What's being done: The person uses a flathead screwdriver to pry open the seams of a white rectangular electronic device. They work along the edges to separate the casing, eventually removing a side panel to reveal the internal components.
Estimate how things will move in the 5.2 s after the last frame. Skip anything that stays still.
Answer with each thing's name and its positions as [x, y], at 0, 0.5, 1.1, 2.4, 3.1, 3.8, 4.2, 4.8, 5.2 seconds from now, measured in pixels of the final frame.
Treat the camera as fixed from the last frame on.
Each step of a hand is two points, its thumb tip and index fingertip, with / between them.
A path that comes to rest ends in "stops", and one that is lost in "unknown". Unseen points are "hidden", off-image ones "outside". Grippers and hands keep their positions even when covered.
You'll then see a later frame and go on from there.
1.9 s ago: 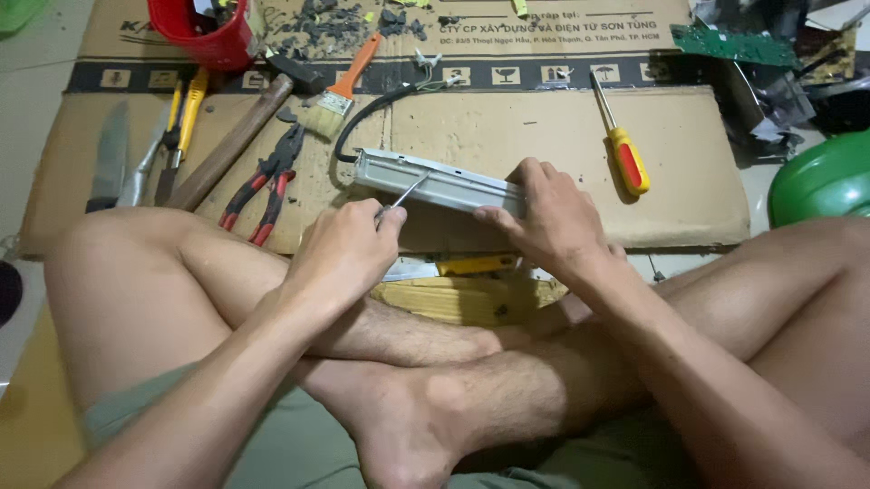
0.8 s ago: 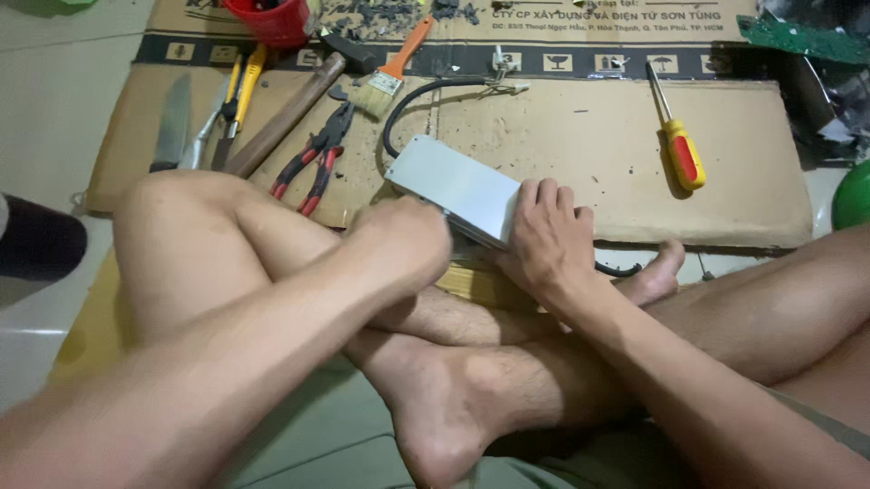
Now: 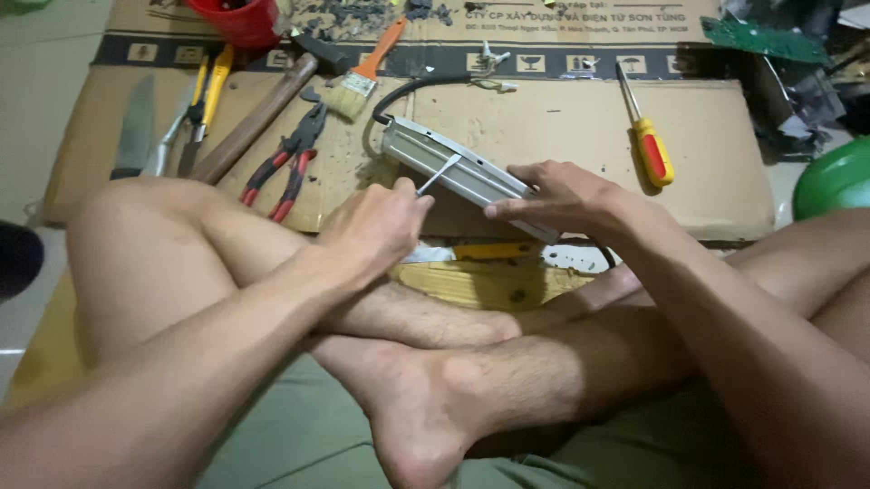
white rectangular electronic device: [465, 178] [458, 172] [467, 178] [464, 176] [466, 176] [477, 177] [473, 178] [483, 184] [498, 196]
flathead screwdriver: [427, 185] [431, 179] [436, 173] [447, 170] [437, 194] [453, 172] [457, 179] [471, 183] hidden
left hand: [427, 198]/[398, 215] [440, 183]/[413, 196] [429, 178]/[404, 209] [435, 175]/[421, 206] [449, 242]/[445, 235] [453, 172]/[423, 209] [445, 195]/[426, 213] [455, 189]/[428, 211] [476, 209]/[459, 230]
right hand: [478, 212]/[506, 179] [467, 234]/[507, 202] [493, 208]/[502, 170] [489, 164]/[524, 182] [479, 196]/[526, 180] [476, 179]/[526, 175] [477, 191]/[526, 184] [486, 199]/[513, 176] [508, 217]/[513, 188]

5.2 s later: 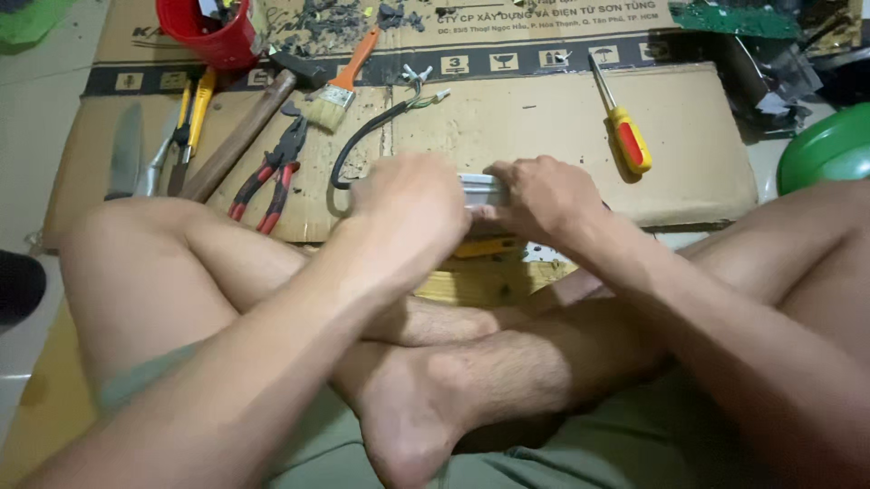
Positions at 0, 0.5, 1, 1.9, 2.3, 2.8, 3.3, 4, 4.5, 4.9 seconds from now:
white rectangular electronic device: [476, 190] [442, 217] [483, 229] [452, 161] [453, 164] [457, 161] [465, 154] [426, 142] [466, 143] [471, 150]
flathead screwdriver: hidden hidden hidden [432, 194] [489, 186] [492, 190] [488, 173] [515, 165] [533, 159] [475, 157]
left hand: [447, 203]/[434, 225] [437, 269]/[429, 286] [456, 225]/[445, 218] [429, 208]/[415, 226] [481, 201]/[457, 217] [480, 203]/[461, 222] [479, 183]/[465, 207] [533, 169]/[505, 177] [536, 170]/[512, 196] [459, 174]/[444, 191]
right hand: [487, 210]/[491, 182] [480, 266]/[507, 203] [489, 238]/[511, 202] [497, 167]/[520, 166] [512, 187]/[523, 176] [521, 172]/[523, 174] [528, 191]/[554, 170] [524, 186]/[555, 181] [535, 171]/[558, 169] [534, 175]/[557, 169]

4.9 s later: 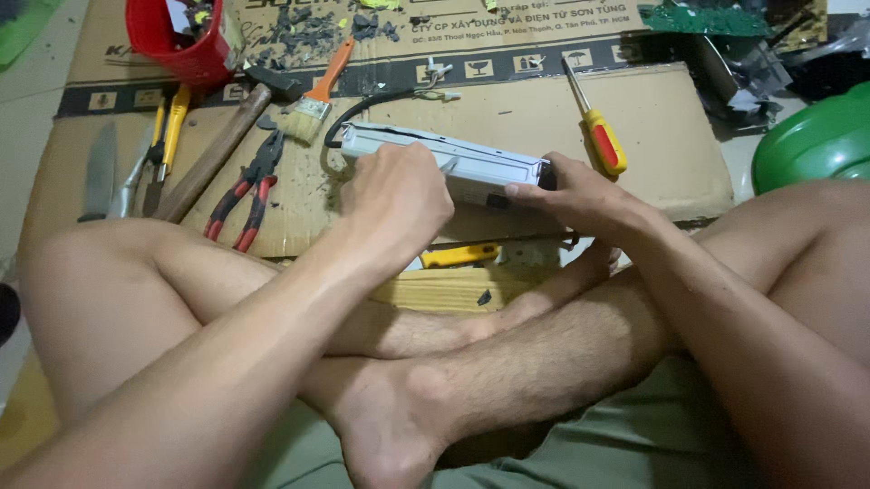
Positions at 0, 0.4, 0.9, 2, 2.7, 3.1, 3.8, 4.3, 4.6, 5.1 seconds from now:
white rectangular electronic device: [446, 160] [449, 167] [437, 153] [419, 153] [520, 172] [397, 139] [447, 150] [451, 150] [447, 149] [446, 157]
flathead screwdriver: [446, 168] [436, 157] [497, 179] hidden hidden [509, 181] [533, 163] [530, 169] [525, 165] [527, 175]
left hand: [430, 186]/[418, 202] [422, 170]/[407, 182] [484, 189]/[457, 195] [522, 175]/[493, 186] [495, 181]/[488, 197] [492, 182]/[485, 194] [507, 190]/[497, 200] [528, 180]/[514, 206] [520, 170]/[507, 196] [523, 190]/[513, 207]
right hand: [508, 183]/[533, 176] [502, 195]/[515, 164] [498, 202]/[524, 180] [510, 199]/[531, 177] [506, 195]/[531, 177] [503, 194]/[530, 176] [516, 178]/[534, 176] [517, 175]/[535, 170] [510, 179]/[526, 174] [520, 186]/[537, 178]

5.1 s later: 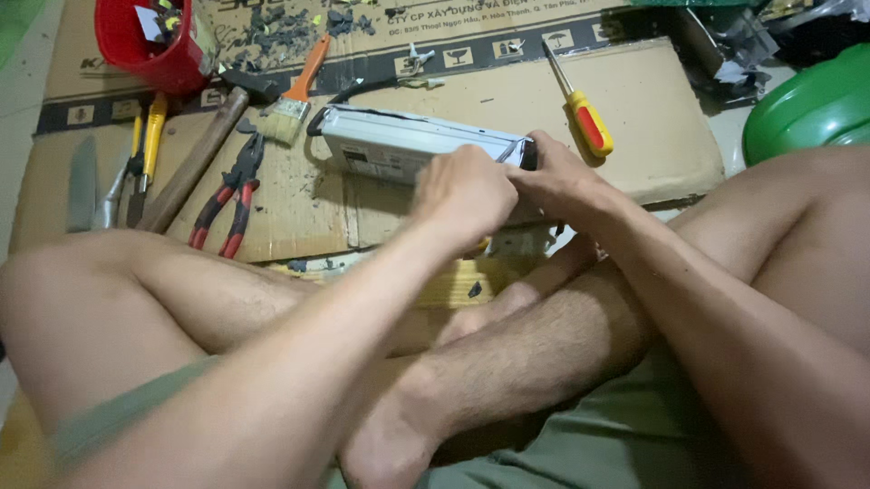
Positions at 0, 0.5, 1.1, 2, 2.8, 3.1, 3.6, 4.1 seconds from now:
flathead screwdriver: [502, 158] [496, 155] [496, 163] [496, 161] [485, 157] [464, 159] [471, 162] [477, 162]
left hand: [498, 173]/[491, 191] [498, 174]/[474, 192] [487, 169]/[498, 208] [493, 167]/[504, 201] [486, 162]/[486, 198] [464, 188]/[447, 206] [480, 174]/[481, 216] [475, 173]/[452, 192]
right hand: [500, 170]/[518, 160] [491, 174]/[516, 157] [490, 172]/[513, 152] [493, 173]/[512, 148] [486, 169]/[514, 148] [481, 171]/[511, 149] [482, 168]/[511, 149] [479, 177]/[510, 152]

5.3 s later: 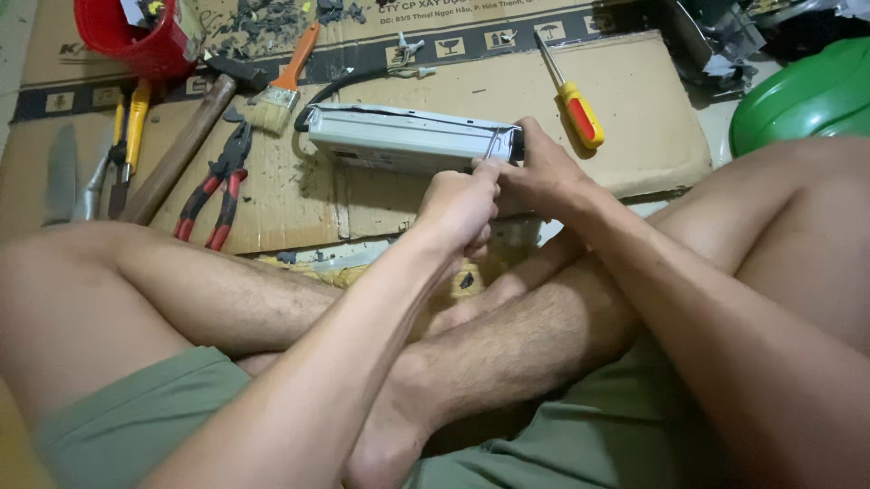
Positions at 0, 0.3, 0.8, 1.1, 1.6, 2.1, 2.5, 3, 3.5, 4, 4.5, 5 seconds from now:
white rectangular electronic device: [411, 139] [412, 145] [410, 144] [406, 145] [404, 144] [404, 133] [405, 120] [395, 152] [369, 177] [396, 151] [405, 139] [410, 123]
flathead screwdriver: [488, 153] [466, 169] [420, 173] [420, 180] [426, 180] [428, 159] [432, 140] [393, 191] [356, 239] [398, 187] [412, 171] [431, 133]
left hand: [492, 157]/[503, 193] [454, 176]/[444, 203] [412, 179]/[416, 205] [414, 193]/[424, 212] [420, 192]/[434, 209] [432, 174]/[445, 197] [433, 154]/[409, 168] [395, 201]/[388, 214] [352, 251]/[352, 269] [393, 197]/[397, 220] [409, 180]/[419, 200] [438, 147]/[417, 166]
right hand: [483, 168]/[505, 142] [473, 177]/[505, 146] [459, 175]/[503, 148] [454, 170]/[493, 146] [450, 171]/[475, 154] [432, 161]/[464, 147] [434, 169]/[459, 160] [430, 222]/[462, 182] [420, 232]/[438, 189] [432, 176]/[455, 149] [447, 166]/[456, 147] [459, 147]/[464, 135]

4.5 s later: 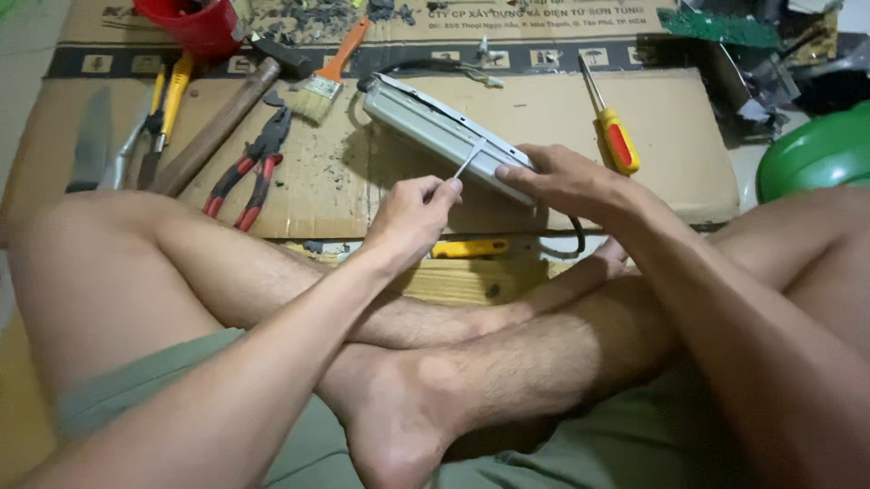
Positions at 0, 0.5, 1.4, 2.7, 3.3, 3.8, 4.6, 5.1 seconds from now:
white rectangular electronic device: [451, 141] [457, 126] [380, 132] [476, 127] [449, 124] [425, 156] [426, 164] [448, 132]
flathead screwdriver: [457, 174] [479, 138] hidden [484, 127] [476, 139] [441, 200] [418, 230] [452, 200]
left hand: [455, 183]/[459, 203] [486, 153]/[459, 170] [454, 186]/[435, 184] [481, 136]/[457, 142] [473, 141]/[442, 161] [426, 220]/[402, 229] [418, 241]/[402, 265] [451, 215]/[441, 232]
right hand: [493, 173]/[498, 155] [505, 155]/[506, 144] [459, 237]/[478, 198] [496, 155]/[519, 153] [487, 173]/[516, 160] [463, 233]/[484, 187] [469, 227]/[486, 187] [512, 151]/[525, 164]

